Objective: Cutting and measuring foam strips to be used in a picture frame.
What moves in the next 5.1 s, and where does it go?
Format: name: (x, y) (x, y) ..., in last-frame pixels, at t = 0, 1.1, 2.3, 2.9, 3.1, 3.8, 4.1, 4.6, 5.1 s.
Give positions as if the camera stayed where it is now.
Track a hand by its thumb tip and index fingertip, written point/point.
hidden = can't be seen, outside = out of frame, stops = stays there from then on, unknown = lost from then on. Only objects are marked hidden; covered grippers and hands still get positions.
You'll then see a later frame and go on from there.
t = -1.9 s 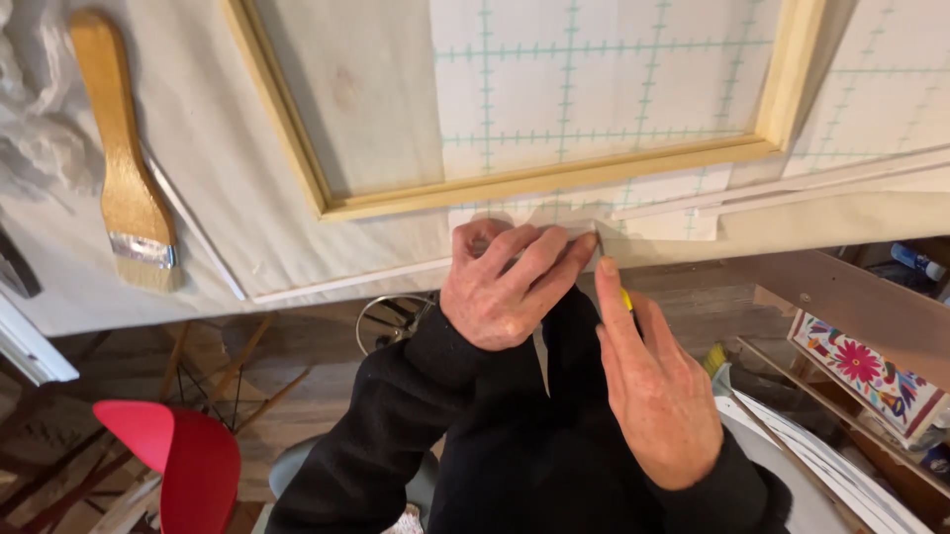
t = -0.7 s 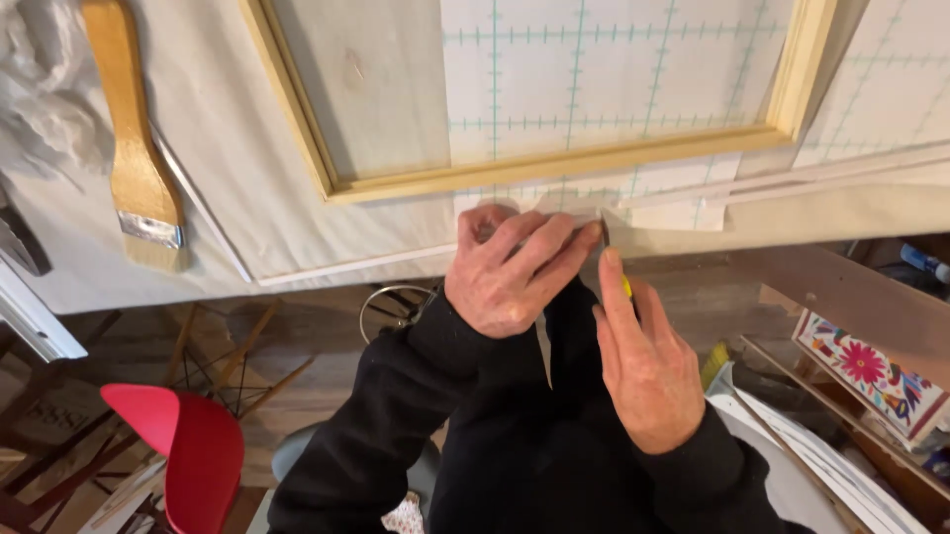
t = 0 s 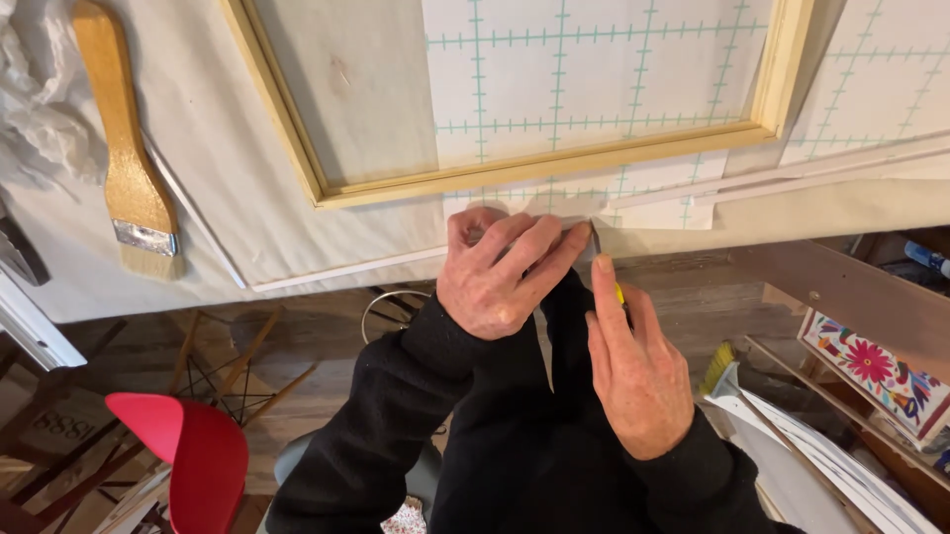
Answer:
yellow and black utility knife: (619, 297) (613, 300) (599, 301) (613, 300) (611, 302) (623, 297) (627, 293) (704, 322) (735, 357)
white foam strip: (420, 255) (420, 264) (417, 256) (418, 261) (417, 263) (419, 258) (419, 257) (420, 261) (427, 278)
left hand: (551, 265)/(580, 224) (553, 270)/(579, 224) (553, 262)/(577, 225) (550, 265)/(575, 226) (548, 266)/(574, 226) (553, 262)/(579, 228) (554, 262)/(581, 227) (548, 259)/(574, 230) (561, 259)/(571, 241)
right hand: (588, 323)/(603, 259) (589, 325)/(598, 260) (585, 325)/(605, 255) (585, 332)/(597, 263) (586, 329)/(597, 264) (605, 335)/(605, 261) (610, 336)/(606, 261) (659, 334)/(728, 266) (679, 345)/(712, 333)

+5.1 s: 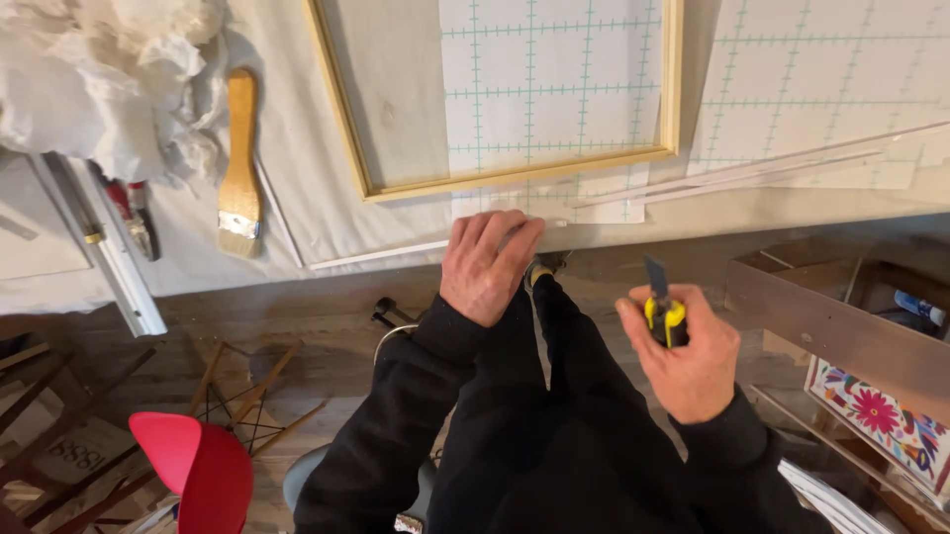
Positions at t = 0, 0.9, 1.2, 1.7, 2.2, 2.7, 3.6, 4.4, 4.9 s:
yellow and black utility knife: (663, 310) (701, 281) (737, 208) (733, 146) (719, 148) (711, 144) (681, 158) (686, 164) outside
white foam strip: (433, 246) (438, 277) (478, 211) (510, 178) (518, 181) (516, 181) (512, 190) (502, 189) (511, 188)
left hand: (533, 237)/(538, 219) (559, 307)/(579, 265) (578, 244)/(596, 199) (519, 210)/(531, 163) (526, 209)/(532, 166) (533, 202)/(540, 169) (488, 218)/(494, 181) (396, 225)/(396, 198) (499, 238)/(486, 214)
right hand: (623, 304)/(646, 293) (634, 275)/(671, 246) (670, 203)/(707, 203) (674, 160)/(696, 167) (667, 159)/(692, 158) (674, 164)/(698, 139) (651, 175)/(675, 147) (655, 180)/(670, 156) (589, 2)/outside

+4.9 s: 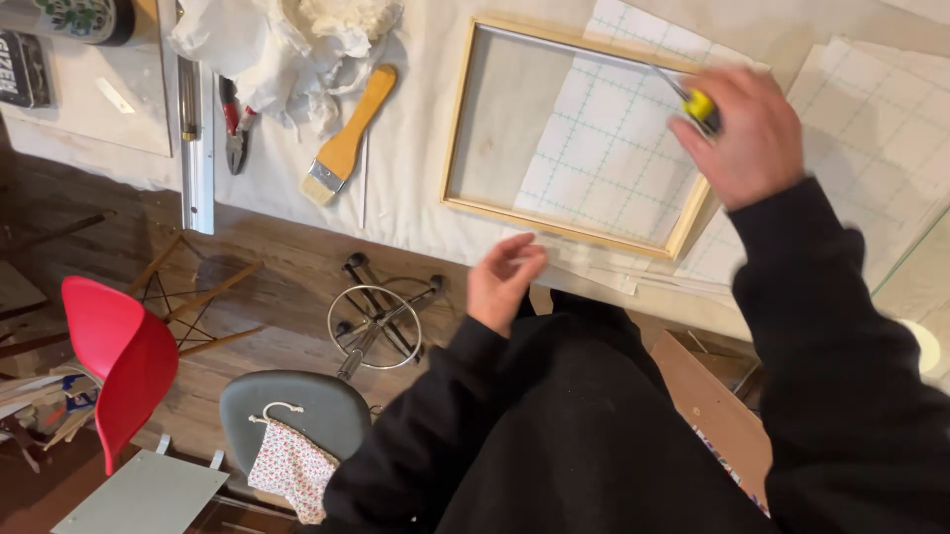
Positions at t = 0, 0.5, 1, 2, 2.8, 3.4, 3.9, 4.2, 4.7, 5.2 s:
yellow and black utility knife: (695, 102) (617, 58) (684, 47) (691, 154) (786, 252) (891, 301) (743, 313) (731, 347) (716, 348) (726, 347)
wooden picture frame: (589, 139) (568, 134) (599, 103) (609, 98) (581, 142) stops
white foam strip: (561, 227) (552, 221) (590, 192) (678, 128) (652, 152) stops
white foam strip: hidden hidden hidden hidden hidden hidden (642, 256) (617, 282) (632, 297) (621, 297)
left hand: (539, 260)/(532, 238) (571, 244)/(541, 227) (542, 223)/(496, 198) (502, 121)/(505, 82) outside outside (583, 265)/(604, 235) (567, 290)/(583, 270) (579, 297)/(595, 275) (583, 299)/(599, 281)
right hand: (675, 129)/(692, 99) (620, 71)/(626, 56) (661, 81)/(683, 70) (674, 157)/(690, 165) (752, 242)/(767, 234) (843, 257)/(871, 247) (709, 290)/(713, 262) (704, 324)/(703, 302) (694, 332)/(687, 303) (710, 340)/(699, 304)

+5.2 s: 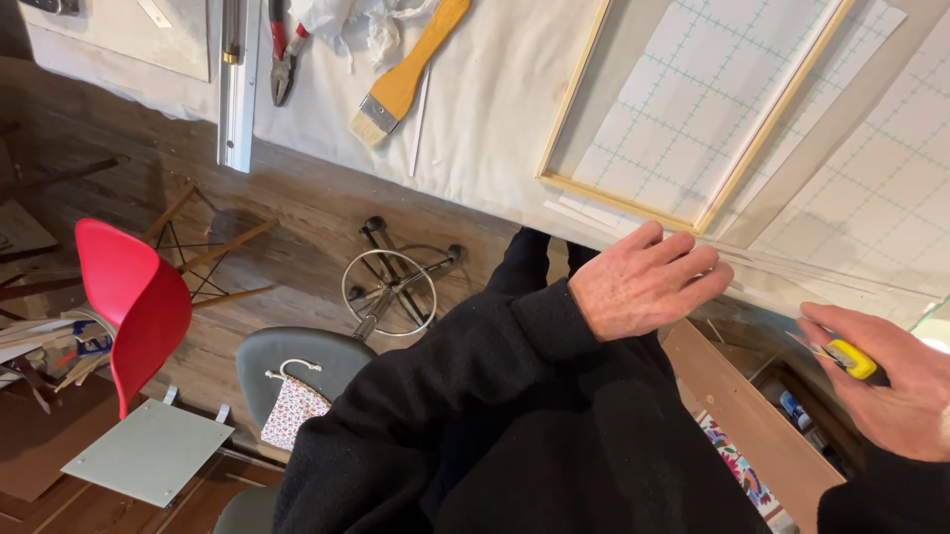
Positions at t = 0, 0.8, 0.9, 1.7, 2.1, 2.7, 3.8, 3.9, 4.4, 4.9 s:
yellow and black utility knife: (846, 356) (825, 314) (824, 311) (814, 304) (794, 296) (758, 329) (719, 315) (720, 309) (720, 300) (715, 298)
white foam strip: (742, 289) (741, 259) (743, 258) (752, 259) (741, 257) (746, 257) (742, 260) (743, 258) stops
left hand: (689, 287)/(717, 268) (669, 255)/(707, 229) (668, 256)/(705, 227) (672, 254)/(710, 226) (685, 250)/(716, 234) (679, 251)/(715, 241) stops
right hand: (822, 346)/(818, 304) (806, 301)/(810, 278) (804, 298)/(807, 274) (799, 294)/(799, 267) (787, 290)/(785, 268) (730, 340)/(784, 289) (702, 326)/(739, 280) (701, 321)/(738, 275) (701, 314)/(738, 268) (698, 312)/(734, 265)

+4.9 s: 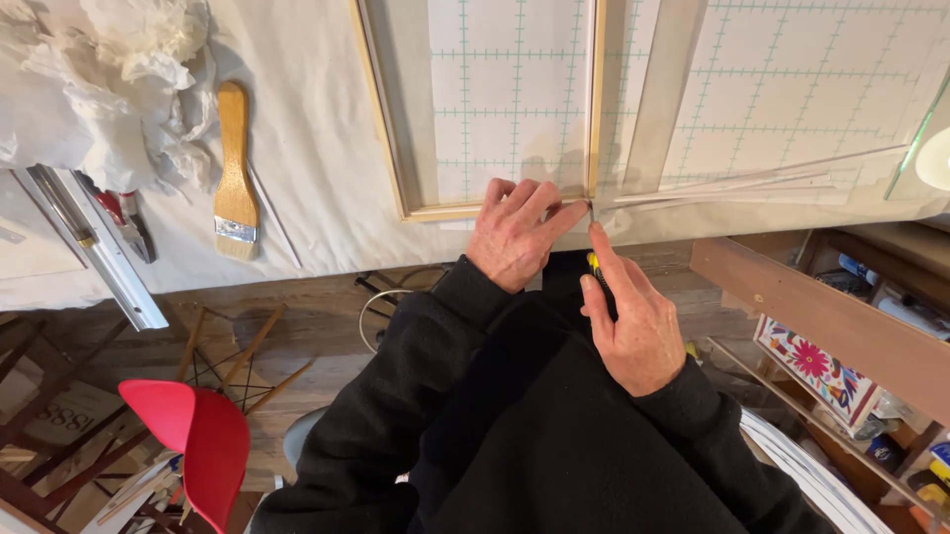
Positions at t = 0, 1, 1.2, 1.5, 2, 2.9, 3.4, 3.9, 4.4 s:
yellow and black utility knife: (594, 263) (590, 262) (590, 264) (591, 262) (627, 295) (575, 306) (570, 298) (565, 292) (561, 293)
white foam strip: (616, 199) (612, 202) (611, 202) (611, 201) (616, 205) (573, 237) (564, 236) stops
left hand: (554, 224)/(581, 202) (554, 225)/(580, 205) (553, 224)/(580, 203) (546, 223)/(579, 203) (556, 221)/(575, 202) (530, 261)/(545, 242) (524, 256)/(544, 237) (529, 263)/(547, 242) (530, 264)/(547, 239)
right hand: (586, 282)/(595, 223) (584, 281)/(593, 224) (585, 280)/(593, 224) (587, 279)/(593, 224) (618, 310)/(631, 258) (570, 323)/(580, 278) (565, 313)/(573, 266) (560, 306)/(567, 261) (556, 307)/(564, 260)

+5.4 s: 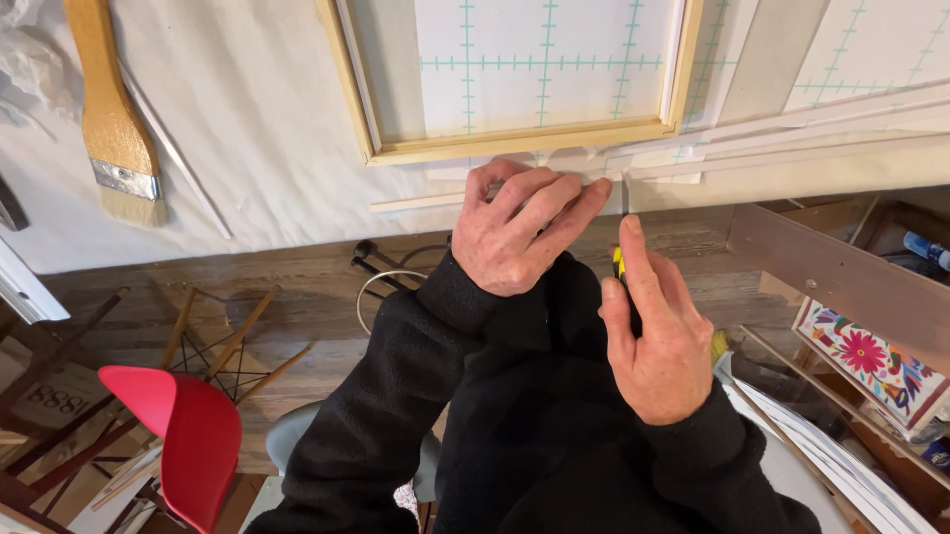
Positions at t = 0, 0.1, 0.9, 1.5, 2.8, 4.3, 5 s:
yellow and black utility knife: (620, 263) (621, 262) (616, 262) (619, 265) (617, 264) (627, 262) (637, 308)
white foam strip: (631, 175) (629, 177) (617, 181) (614, 181) (609, 178) (484, 198) (469, 201)
right hand: (609, 283)/(629, 220) (609, 283)/(630, 220) (607, 281)/(624, 224) (611, 278)/(626, 222) (610, 281)/(622, 222) (608, 281)/(618, 219) (632, 321)/(655, 260)

